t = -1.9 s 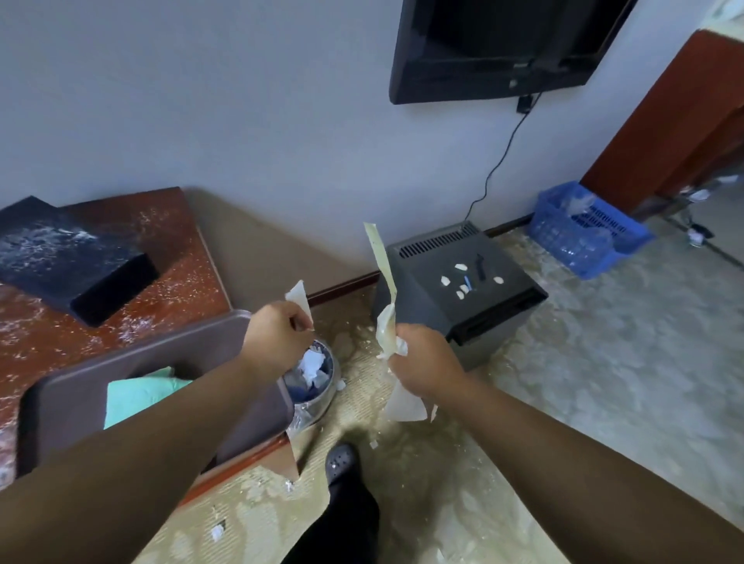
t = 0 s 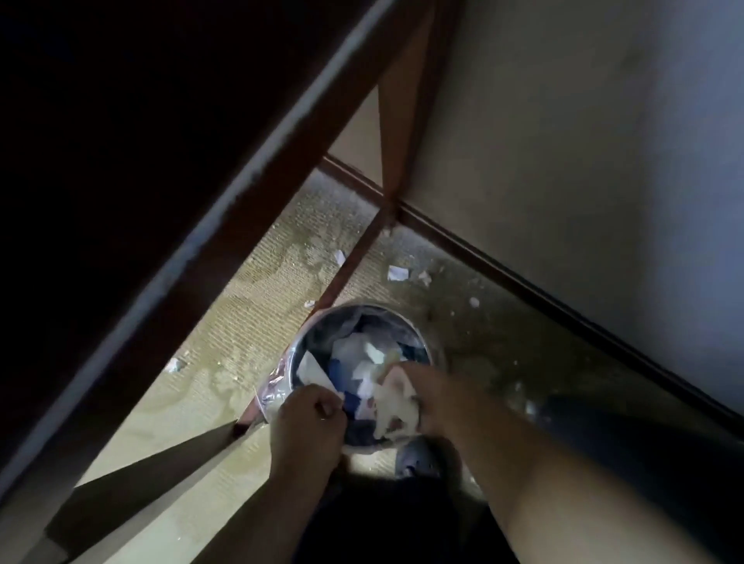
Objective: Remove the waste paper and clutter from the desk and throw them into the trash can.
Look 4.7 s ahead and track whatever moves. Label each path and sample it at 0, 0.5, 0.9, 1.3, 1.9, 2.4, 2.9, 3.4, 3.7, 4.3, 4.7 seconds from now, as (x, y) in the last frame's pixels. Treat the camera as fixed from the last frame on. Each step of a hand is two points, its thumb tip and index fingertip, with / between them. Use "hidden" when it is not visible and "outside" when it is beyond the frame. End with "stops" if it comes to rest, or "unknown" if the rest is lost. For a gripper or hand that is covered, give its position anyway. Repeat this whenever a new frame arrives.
small white paper scrap: (314, 373) (357, 356) hidden hidden hidden hidden hidden hidden hidden hidden hidden
white paper wad with long yellowish strip: (393, 402) (389, 378) (389, 378) hidden hidden hidden hidden hidden hidden hidden hidden
left hand: (332, 402)/(341, 402) (374, 393)/(377, 376) (342, 112)/(366, 66) unknown
right hand: (377, 373)/(372, 391) (415, 360)/(402, 366) (513, 201)/(495, 191) unknown

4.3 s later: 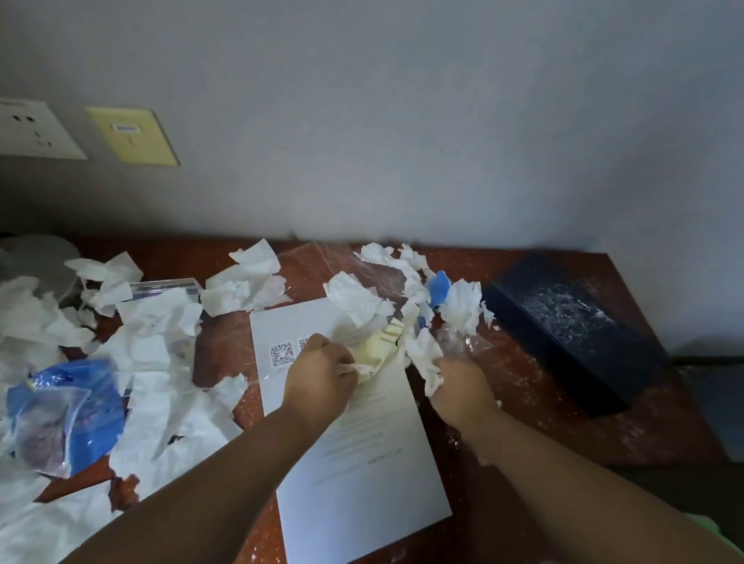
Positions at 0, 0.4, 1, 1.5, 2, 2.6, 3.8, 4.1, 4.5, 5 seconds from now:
yellow wrapper with tissue: (372, 352) (429, 316) (732, 433) outside outside outside hidden hidden hidden hidden
crumpled white tissue with clear wrapper: (425, 356) (476, 328) outside outside outside (732, 424) (570, 445) (569, 448) (569, 448) hidden
left hand: (344, 366)/(349, 359) (394, 331)/(396, 320) (649, 422)/(639, 404) outside outside outside/(743, 441) (595, 473)/(568, 463) (648, 429)/(622, 409) outside outside
right hand: (435, 381)/(432, 380) (489, 363)/(490, 367) outside outside outside outside (584, 446)/(576, 445) (663, 415)/(648, 401) outside outside

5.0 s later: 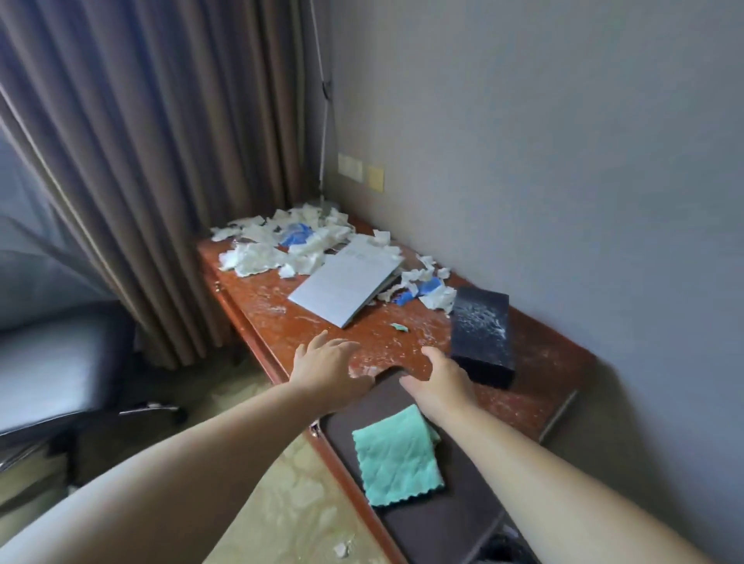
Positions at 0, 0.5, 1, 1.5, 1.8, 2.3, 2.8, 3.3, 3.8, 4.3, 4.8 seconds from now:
blue wrapper with paper scraps: (421, 290) (421, 290) (421, 290) (421, 290) (421, 290) (421, 290) (421, 290) (424, 286) (420, 294) (412, 290) (416, 250)
torn white tissue strips: (409, 279) (409, 279) (409, 279) (409, 279) (409, 279) (409, 279) (409, 279) (416, 272) (424, 284) (412, 272) (431, 245)
left hand: (375, 370)/(362, 333) (257, 352)/(253, 307) (303, 308)/(303, 278) (358, 298)/(366, 297) (371, 307)/(384, 297) (375, 308)/(387, 288) (381, 303)/(405, 279) (402, 273)/(404, 277) (404, 283)/(408, 284) (403, 284)/(405, 291) (411, 260)/(413, 264)
right hand: (402, 372)/(422, 344) (337, 364)/(357, 338) (368, 326)/(385, 315) (388, 317)/(398, 315) (387, 322)/(401, 323) (389, 324)/(403, 323) (404, 321)/(407, 325) (429, 289)/(429, 292) (426, 299)/(429, 297) (417, 293)/(415, 286) (430, 258)/(428, 249)

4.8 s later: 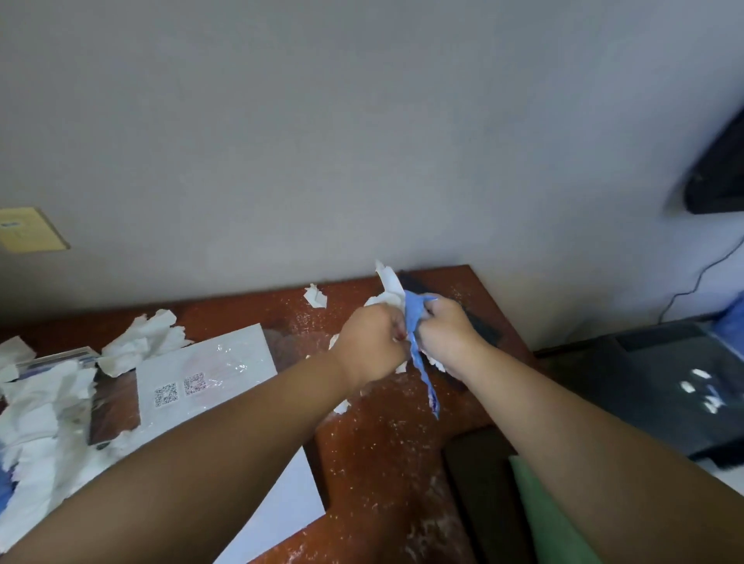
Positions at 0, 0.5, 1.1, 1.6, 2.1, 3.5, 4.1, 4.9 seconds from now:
blue wrapper with paper scraps: (415, 326) outside outside (738, 363) (616, 381) (687, 409) hidden hidden
torn white tissue strips: (387, 297) (743, 368) outside (704, 337) (594, 374) (678, 406) hidden hidden
left hand: (395, 339)/(402, 341) outside outside (729, 366)/(724, 369) (620, 392)/(631, 390) (614, 353)/(591, 343) outside outside
right hand: (406, 314)/(399, 306) outside/(743, 398) outside (728, 364)/(711, 356) (612, 384)/(612, 385) (622, 321)/(596, 305) (664, 524)/(609, 474) (413, 459)/(402, 415)

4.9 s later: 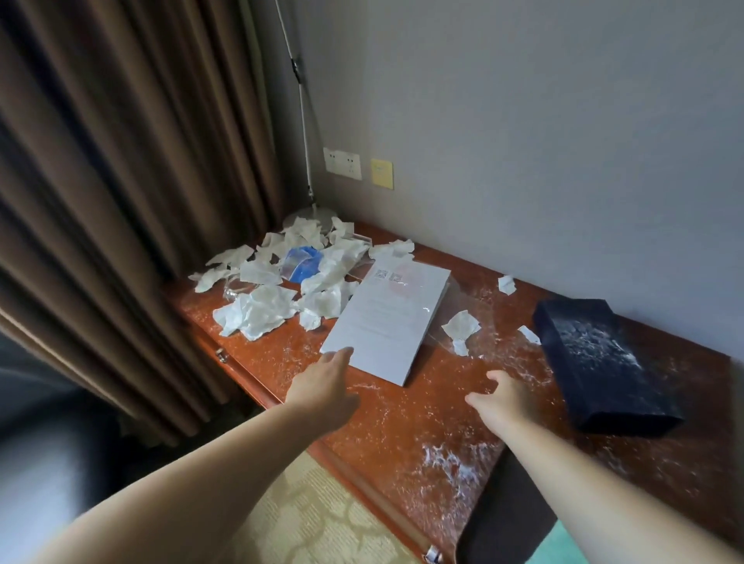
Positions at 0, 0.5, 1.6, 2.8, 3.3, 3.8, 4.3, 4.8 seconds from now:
clear plastic bag with paper scraps: (456, 320) (456, 320) (456, 320) (484, 296) (434, 368) (488, 352) (491, 359) (466, 357)
left hand: (358, 389)/(352, 337) (405, 328)/(389, 291) (423, 286)/(406, 265) (370, 266)/(370, 261) (358, 287)/(362, 281) (349, 284)/(347, 277) (376, 273)/(375, 260) (378, 279)/(378, 262)
right hand: (469, 390)/(488, 368) (473, 368)/(508, 353) (477, 307)/(475, 304) (475, 293)/(492, 281) (436, 351)/(437, 354) (481, 335)/(488, 340) (493, 351)/(510, 333) (478, 383)/(476, 358)

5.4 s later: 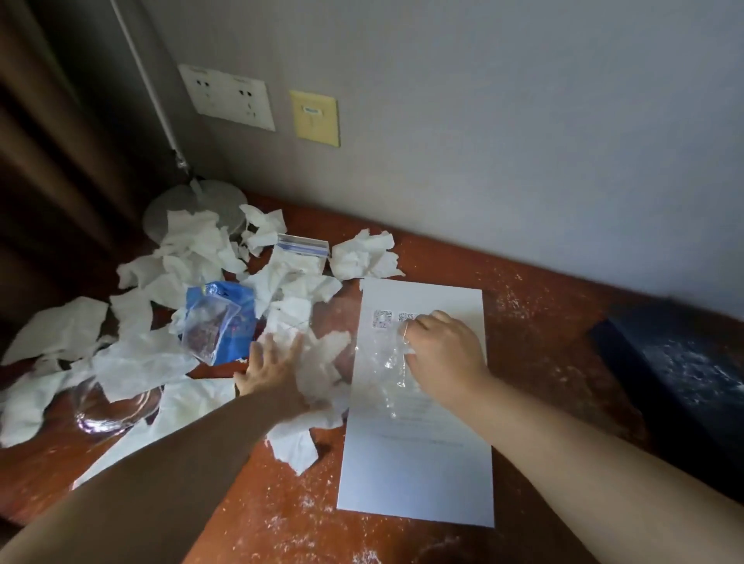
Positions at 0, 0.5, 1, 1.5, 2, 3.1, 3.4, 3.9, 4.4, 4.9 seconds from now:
clear plastic bag with paper scraps: (389, 363) (374, 345) (557, 374) outside outside outside outside (650, 546) (638, 537) outside
large crumpled white tissue: (312, 366) (314, 319) (470, 321) outside outside outside outside (663, 537) (619, 541) (619, 541)
left hand: (334, 394)/(299, 326) (299, 328)/(293, 315) (449, 334)/(453, 313) outside outside outside outside (686, 528)/(639, 516) outside/(630, 554) outside
right hand: (423, 382)/(410, 353) (400, 334)/(394, 317) (599, 380)/(588, 359) outside outside outside outside (658, 541)/(649, 538) (655, 555)/(638, 518) outside

